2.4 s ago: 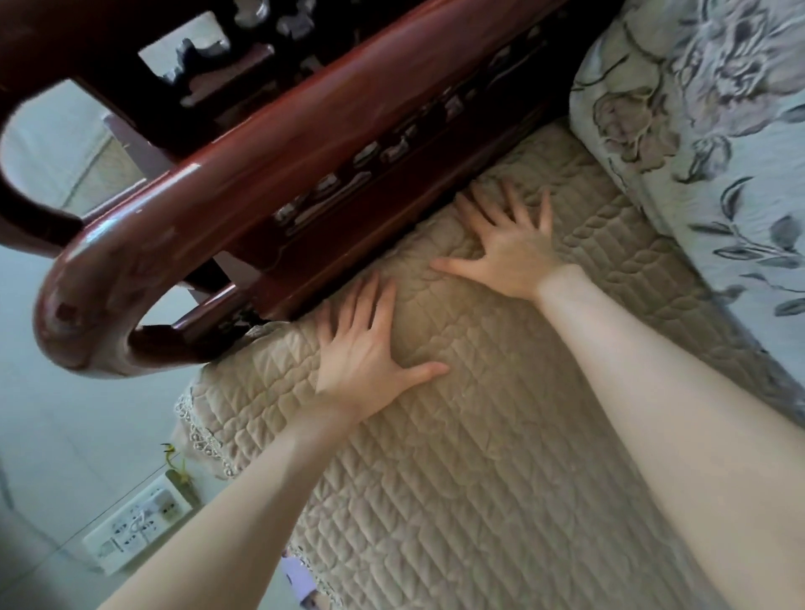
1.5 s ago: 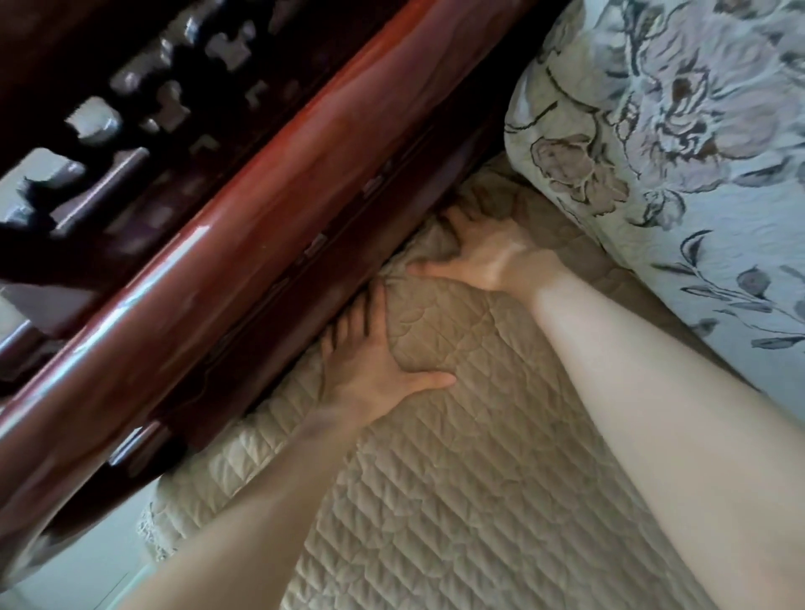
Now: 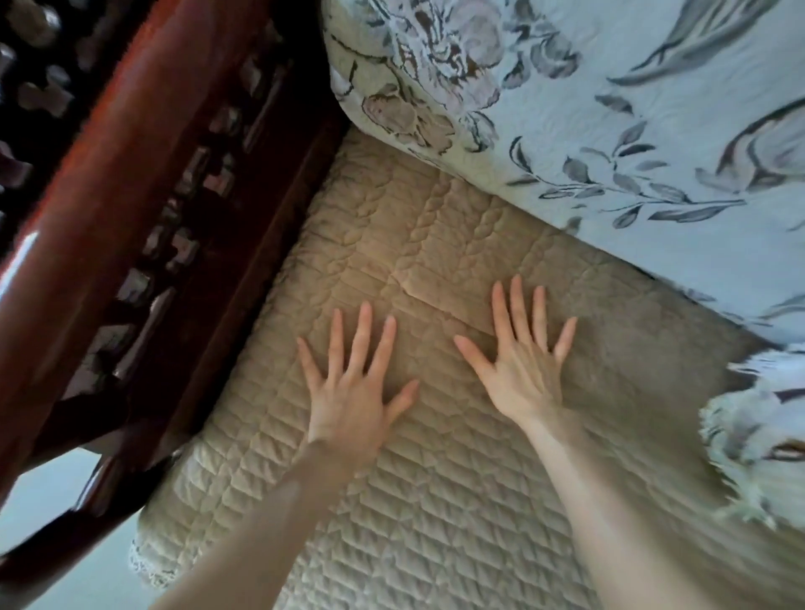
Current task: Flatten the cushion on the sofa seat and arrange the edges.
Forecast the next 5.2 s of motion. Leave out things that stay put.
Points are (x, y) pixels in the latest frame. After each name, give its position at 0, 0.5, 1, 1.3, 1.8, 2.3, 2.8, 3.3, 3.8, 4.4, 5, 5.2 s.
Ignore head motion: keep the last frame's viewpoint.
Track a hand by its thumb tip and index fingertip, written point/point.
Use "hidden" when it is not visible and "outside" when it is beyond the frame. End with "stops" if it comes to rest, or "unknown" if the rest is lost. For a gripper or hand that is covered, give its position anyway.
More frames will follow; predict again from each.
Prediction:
beige quilted seat cover: (453, 440) (483, 450) (559, 474) (617, 502) (666, 560) (700, 594) outside outside outside outside outside outside
left hand: (419, 379)/(388, 319) (452, 334)/(431, 270) (528, 491)/(516, 431) (589, 551)/(575, 488) (630, 590)/(622, 526) outside/(680, 555) outside/(749, 593) outside outside outside outside outside
right hand: (461, 337)/(498, 286) (478, 334)/(518, 276) (589, 493)/(617, 452) (653, 548)/(680, 506) (687, 584)/(711, 539) (710, 602)/(741, 560) outside outside outside outside outside outside

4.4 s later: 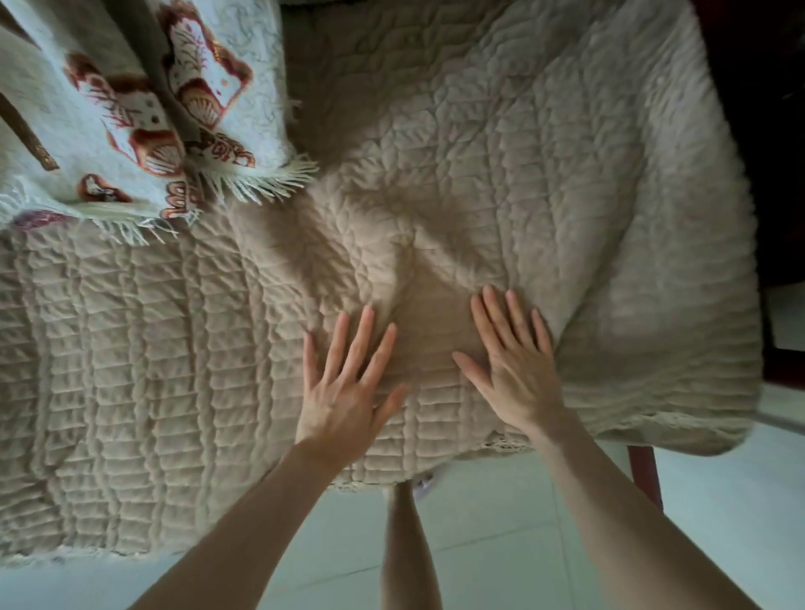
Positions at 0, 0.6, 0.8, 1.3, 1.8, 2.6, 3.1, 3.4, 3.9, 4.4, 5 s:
beige quilted seat cover: (390, 289) (440, 284) (440, 279) (472, 277) (494, 259) (505, 219) (546, 197) (575, 187) (579, 172) (604, 170) (592, 169)
left hand: (403, 380)/(388, 323) (451, 386)/(436, 361) (429, 385)/(439, 384) (519, 379)/(497, 340) (566, 356)/(541, 294) (595, 349)/(594, 260) (655, 300)/(645, 243) (676, 257)/(770, 202) (649, 243)/(683, 217) (670, 236)/(675, 224) (665, 248)/(690, 226)
right hand: (457, 350)/(477, 299) (518, 340)/(560, 289) (542, 329)/(554, 286) (591, 335)/(620, 286) (612, 351)/(633, 298) (654, 351)/(674, 304) (693, 316)/(775, 293) (700, 320)/(741, 312) (721, 294)/(727, 293) (771, 293)/(743, 324) outside

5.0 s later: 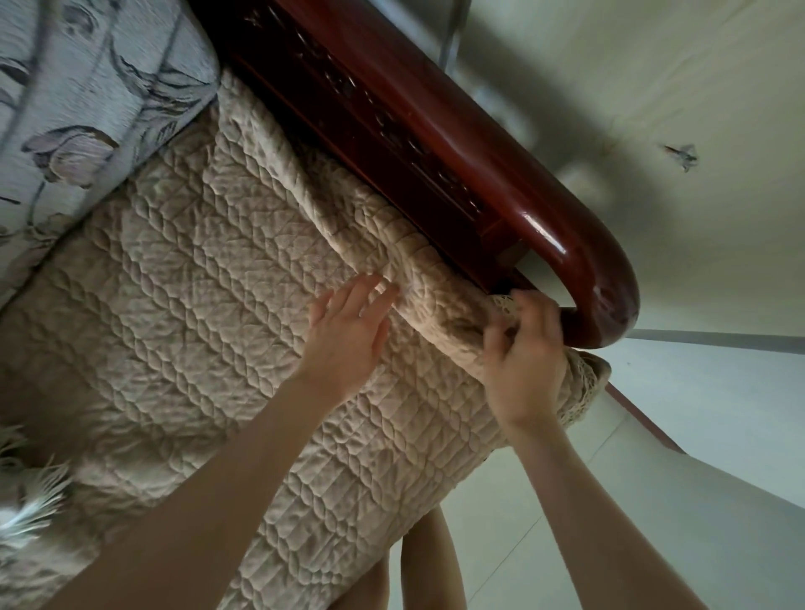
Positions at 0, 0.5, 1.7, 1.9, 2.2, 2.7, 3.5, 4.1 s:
beige quilted seat cover: (233, 352) (236, 350) (245, 328) (250, 325) (258, 324) (262, 329) (265, 339) (236, 332)
left hand: (380, 322)/(390, 287) (352, 315)/(347, 281) (397, 353)/(341, 287) (401, 364)/(347, 301) (413, 374)/(360, 307) (424, 394)/(370, 326) (415, 389)/(350, 320) (399, 376)/(336, 303)
right hand: (501, 306)/(508, 290) (392, 315)/(415, 259) (403, 305)/(424, 269) (408, 339)/(431, 283) (415, 322)/(435, 277) (441, 358)/(463, 304) (420, 349)/(442, 296) (361, 301)/(387, 238)

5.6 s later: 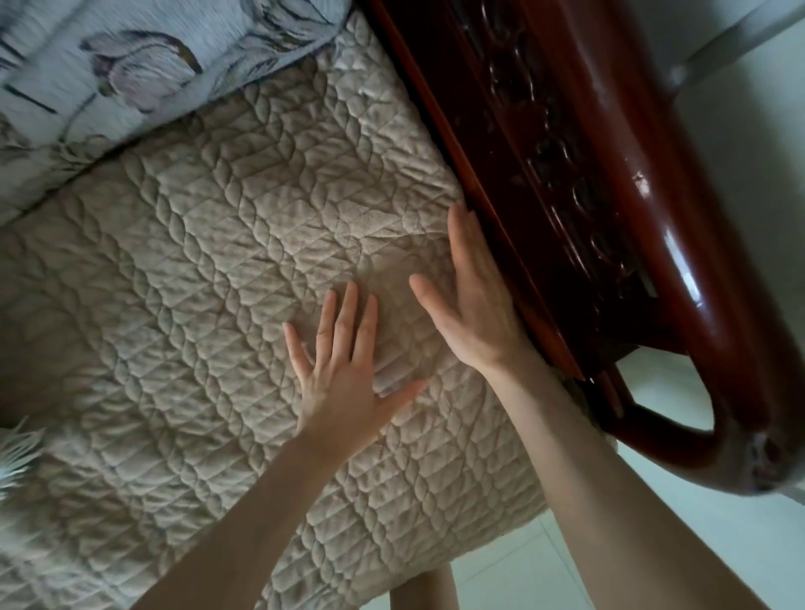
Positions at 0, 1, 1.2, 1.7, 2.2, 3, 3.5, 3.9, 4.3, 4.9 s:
beige quilted seat cover: (252, 346) (244, 350) (244, 349) (254, 340) (265, 329) (242, 345) (242, 344) (243, 338) (230, 349) (239, 339)
left hand: (428, 372)/(369, 293) (347, 335)/(339, 344) (349, 335)/(340, 342) (383, 335)/(362, 298) (385, 337)/(363, 297) (406, 337)/(338, 266) (407, 338)/(339, 261) (370, 329)/(348, 332) (357, 333)/(346, 337) (369, 330)/(349, 316)
right hand: (411, 270)/(455, 202) (404, 245)/(450, 188) (406, 257)/(449, 199) (417, 220)/(447, 191) (404, 249)/(442, 201) (372, 251)/(411, 176) (385, 221)/(419, 167) (378, 195)/(437, 146) (356, 194)/(389, 159) (386, 154)/(410, 145)

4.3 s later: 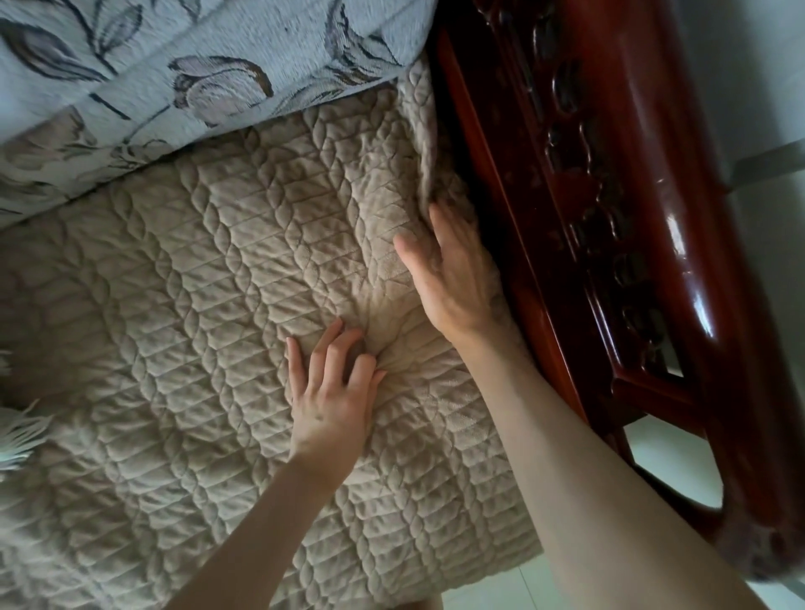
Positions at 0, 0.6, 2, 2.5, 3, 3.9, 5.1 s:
beige quilted seat cover: (252, 365) (256, 362) (258, 373) (257, 370) (261, 371) (279, 351) (275, 335)
left hand: (376, 363)/(364, 363) (389, 363)/(370, 344) (376, 244)/(326, 184) (381, 241)/(325, 180) (390, 278)/(313, 212) (439, 445)/(405, 366) (483, 524)/(443, 444)
right hand: (397, 231)/(430, 198) (428, 192)/(449, 183) (370, 149)/(420, 87) (359, 130)/(407, 77) (336, 131)/(402, 70) (436, 366)/(494, 295) (495, 465)/(535, 399)

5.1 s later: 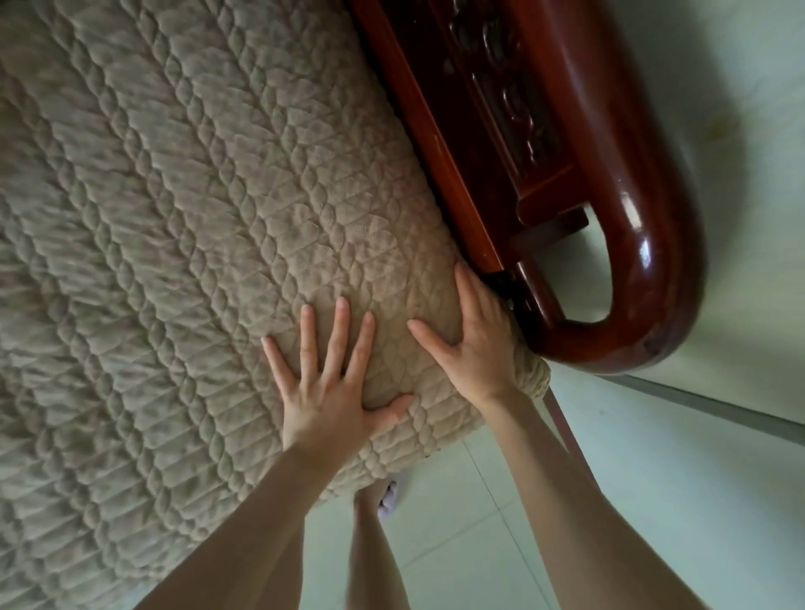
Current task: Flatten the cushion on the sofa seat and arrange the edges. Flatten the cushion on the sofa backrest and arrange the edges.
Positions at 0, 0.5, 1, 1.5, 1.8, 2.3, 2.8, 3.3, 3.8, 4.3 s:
beige quilted seat cover: (220, 277) (218, 291) (196, 289) (199, 330) (159, 370) stops
left hand: (409, 390)/(362, 314) (404, 413)/(353, 335) (353, 447)/(296, 368) (207, 430)/(137, 379) (92, 412)/(18, 373) outside unknown
right hand: (412, 318)/(459, 262) (423, 343)/(477, 286) (441, 359)/(501, 313) (278, 373)/(315, 291) (158, 350)/(182, 270) outside unknown

